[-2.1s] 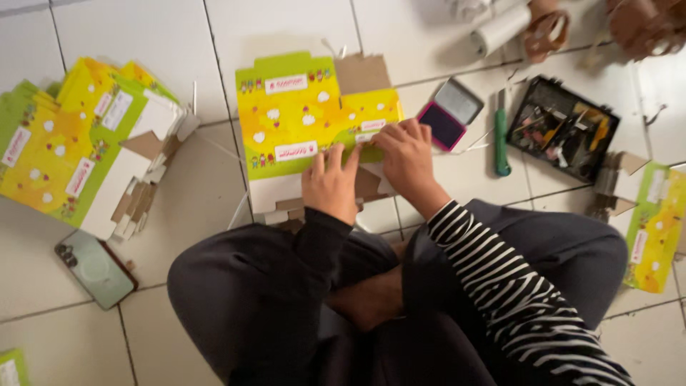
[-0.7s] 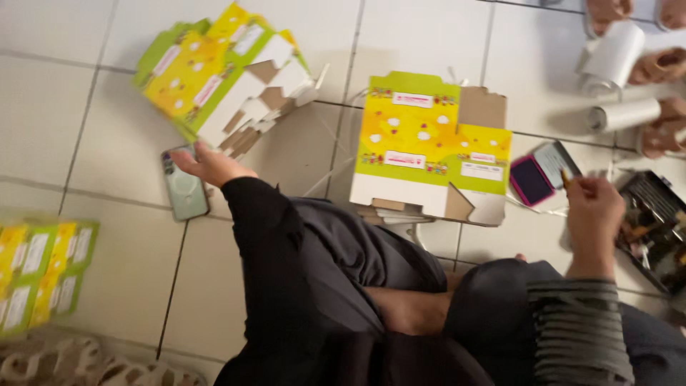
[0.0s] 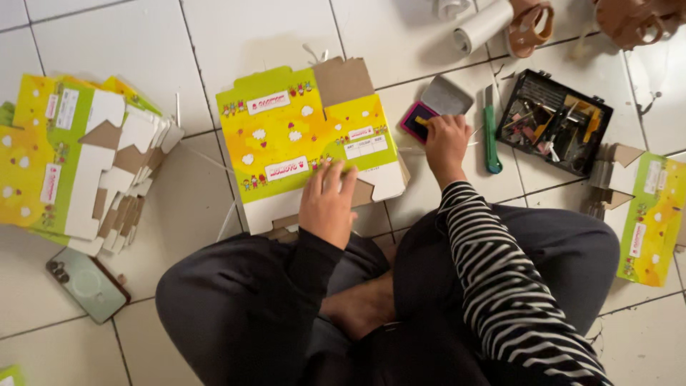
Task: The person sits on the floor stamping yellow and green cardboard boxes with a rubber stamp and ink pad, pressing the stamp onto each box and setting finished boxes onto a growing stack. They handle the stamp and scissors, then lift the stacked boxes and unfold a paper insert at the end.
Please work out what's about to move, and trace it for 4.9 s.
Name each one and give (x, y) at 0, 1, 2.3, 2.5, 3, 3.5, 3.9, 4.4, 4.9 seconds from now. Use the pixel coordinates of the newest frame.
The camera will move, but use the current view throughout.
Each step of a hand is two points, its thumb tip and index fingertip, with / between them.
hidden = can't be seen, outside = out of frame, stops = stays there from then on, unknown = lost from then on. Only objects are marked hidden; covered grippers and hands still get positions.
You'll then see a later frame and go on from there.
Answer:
small yellow rubber stamp: (422, 122) hidden (387, 174) (383, 177) (376, 185) stops
flat yellow-green cardboard box: (305, 145) (305, 145) (306, 132) (307, 128) (304, 128) (302, 121) (300, 117) (303, 119) (297, 129)
left hand: (355, 214)/(353, 169) (349, 184)/(351, 152) (264, 187)/(248, 189) (272, 186)/(245, 191) (272, 191)/(245, 192) (269, 187)/(241, 189) (268, 185)/(244, 188) (264, 188)/(228, 161) (264, 179)/(247, 165)
right hand: (429, 121)/(428, 123) (375, 150)/(367, 144) (396, 174)/(394, 172) (391, 177)/(392, 175) (386, 184)/(386, 180) (384, 186)/(384, 180) (385, 187)/(383, 181) stops

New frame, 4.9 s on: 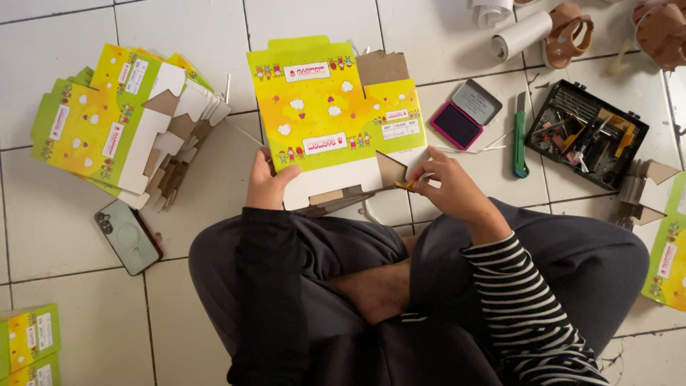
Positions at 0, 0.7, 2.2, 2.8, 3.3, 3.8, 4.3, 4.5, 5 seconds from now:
small yellow rubber stamp: (404, 186) (407, 183) (425, 115) (387, 146) (423, 151) (431, 170) (476, 132) (484, 125) (457, 123)
flat yellow-green cardboard box: (337, 120) (335, 122) (112, 129) (112, 129) (112, 129) (112, 129) hidden hidden hidden
flat yellow-green cardboard box: hidden hidden (335, 135) (335, 135) (335, 135) (336, 114) (113, 126) stops
left hand: (298, 166)/(284, 151) (290, 162)/(297, 152) (372, 194)/(376, 161) (368, 178)/(377, 150) (304, 171)/(281, 159) (271, 156)/(261, 142) (110, 191)/(89, 207) (192, 161)/(169, 148) (375, 206)/(377, 163)
right hand: (413, 188)/(412, 182) (417, 185)/(415, 180) (434, 128)/(433, 122) (399, 151)/(392, 142) (429, 154)/(429, 150) (435, 167)/(431, 164) (485, 130)/(487, 127) (488, 120)/(488, 118) (462, 129)/(462, 132)

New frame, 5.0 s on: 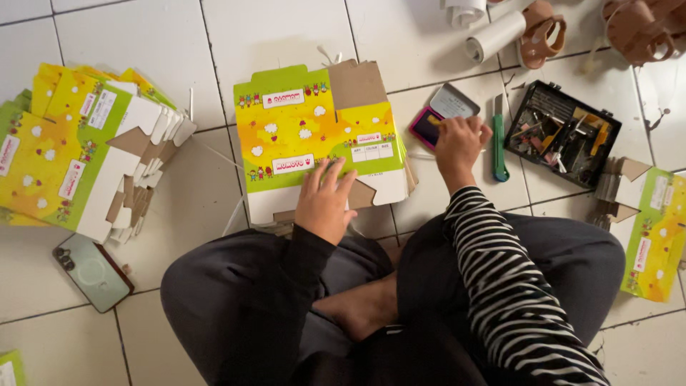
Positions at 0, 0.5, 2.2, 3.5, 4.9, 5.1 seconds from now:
small yellow rubber stamp: (434, 121) (366, 158) (489, 143) hidden hidden hidden
flat yellow-green cardboard box: (314, 142) (314, 142) (42, 123) (57, 152) stops
flat yellow-green cardboard box: hidden hidden (322, 132) (290, 152) (321, 123) (326, 124)
left hand: (356, 215)/(354, 171) (347, 202)/(353, 166) (44, 218)/(12, 224) (243, 164)/(214, 148) (292, 169)/(261, 152) (298, 172)/(269, 153)
right hand: (440, 127)/(439, 130) (383, 159)/(376, 151) (501, 142)/(497, 141) (462, 111)/(466, 109) (397, 141)/(410, 118) (403, 141)/(404, 119)

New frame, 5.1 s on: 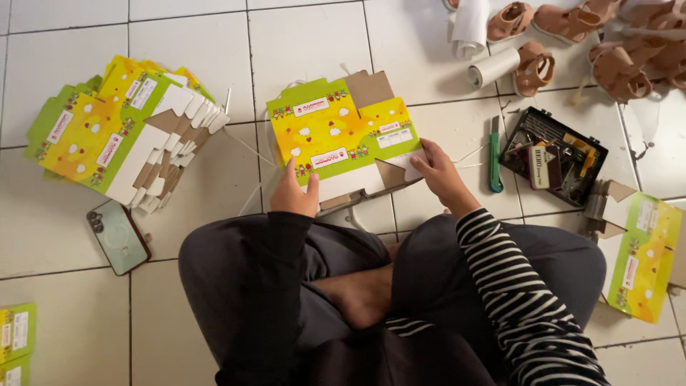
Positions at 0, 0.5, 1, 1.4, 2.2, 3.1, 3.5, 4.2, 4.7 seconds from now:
black plastic tool tray: (553, 157) (553, 157) (553, 157) (553, 157) (553, 157) (553, 157) (553, 157) (547, 168) (537, 159)
flat yellow-green cardboard box: (343, 139) (414, 117) (352, 160) (343, 163) hidden hidden hidden hidden hidden
thick stack of flat boxes: hidden (309, 168) (309, 168) (343, 161) (359, 158) (331, 179) (361, 164) stops
left hand: (314, 176)/(291, 158) (361, 186)/(332, 160) (311, 178)/(308, 163) (293, 158)/(280, 152) (288, 196)/(279, 150) (248, 175)/(268, 164) (290, 158)/(301, 165) (300, 178)/(301, 172) (292, 165)/(297, 177)
right hand: (411, 158)/(414, 140) (505, 143)/(496, 120) (344, 235)/(329, 200) (398, 151)/(401, 140) (436, 183)/(424, 149) (409, 206)/(409, 170) (422, 161)/(411, 174) (568, 198)/(569, 200) (562, 195)/(561, 199)

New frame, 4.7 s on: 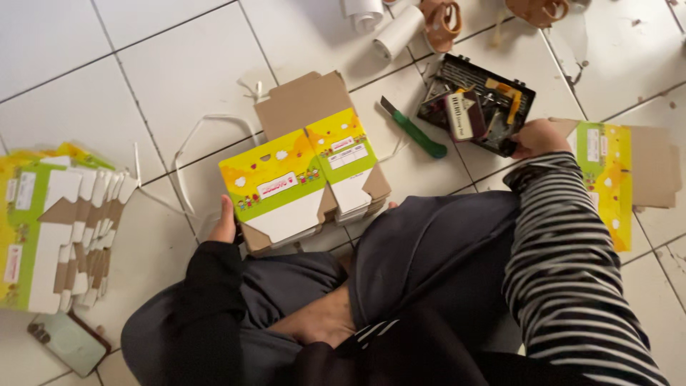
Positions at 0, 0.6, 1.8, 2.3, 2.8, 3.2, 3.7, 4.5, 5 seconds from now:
black plastic tool tray: (476, 104) (370, 114) (315, 166) (280, 205) (327, 222) (662, 330) (610, 331) (670, 345) (670, 345)
thick stack of flat boxes: (303, 166) (300, 170) (309, 163) (281, 180) (339, 179) outside (625, 345) (636, 329) (636, 329)
small stack of flat boxes: (608, 180) (608, 180) (608, 180) (608, 180) (608, 180) (608, 180) (608, 180) (608, 180) (577, 172)
left hand: (228, 192)/(244, 198) (237, 182)/(249, 195) (246, 183)/(247, 172) (179, 213)/(216, 202) (98, 237)/(160, 199) (315, 182)/(343, 176) (540, 173)/(560, 178) (536, 193)/(545, 193) (540, 192)/(547, 191)
right hand: (512, 132)/(512, 136) (435, 127)/(436, 127) (380, 129)/(356, 145) (357, 170)/(337, 162) (483, 231)/(440, 216) outside outside/(656, 376) (527, 201)/(572, 186) (543, 201)/(585, 208)

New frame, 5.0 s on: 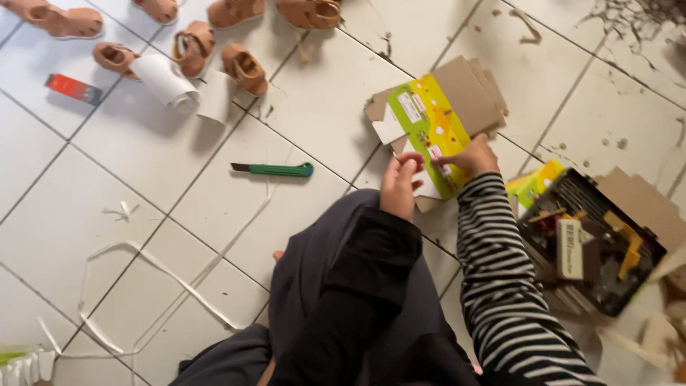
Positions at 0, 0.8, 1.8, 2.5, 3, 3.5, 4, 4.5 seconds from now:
green utility knife: (273, 169) (273, 169) (273, 169) (264, 162) (210, 153) (266, 143) (258, 193) (272, 172)
small stack of flat boxes: (434, 127) (400, 72) (158, 272) (184, 268) (172, 266) (235, 237) (258, 235) (249, 237)
left hand: (411, 162)/(418, 158) (360, 185)/(369, 181) (188, 295)/(173, 307) (171, 291)/(162, 286) (150, 305)/(146, 294) (196, 283)/(193, 263) (218, 276)/(213, 256) (220, 278)/(215, 258)
right hand: (434, 160)/(473, 145) (419, 120)/(426, 104) (230, 234)/(218, 206) (293, 174)/(290, 148) (250, 152)/(254, 154) (291, 157)/(276, 131) (290, 196)/(283, 199) (300, 183)/(287, 170)

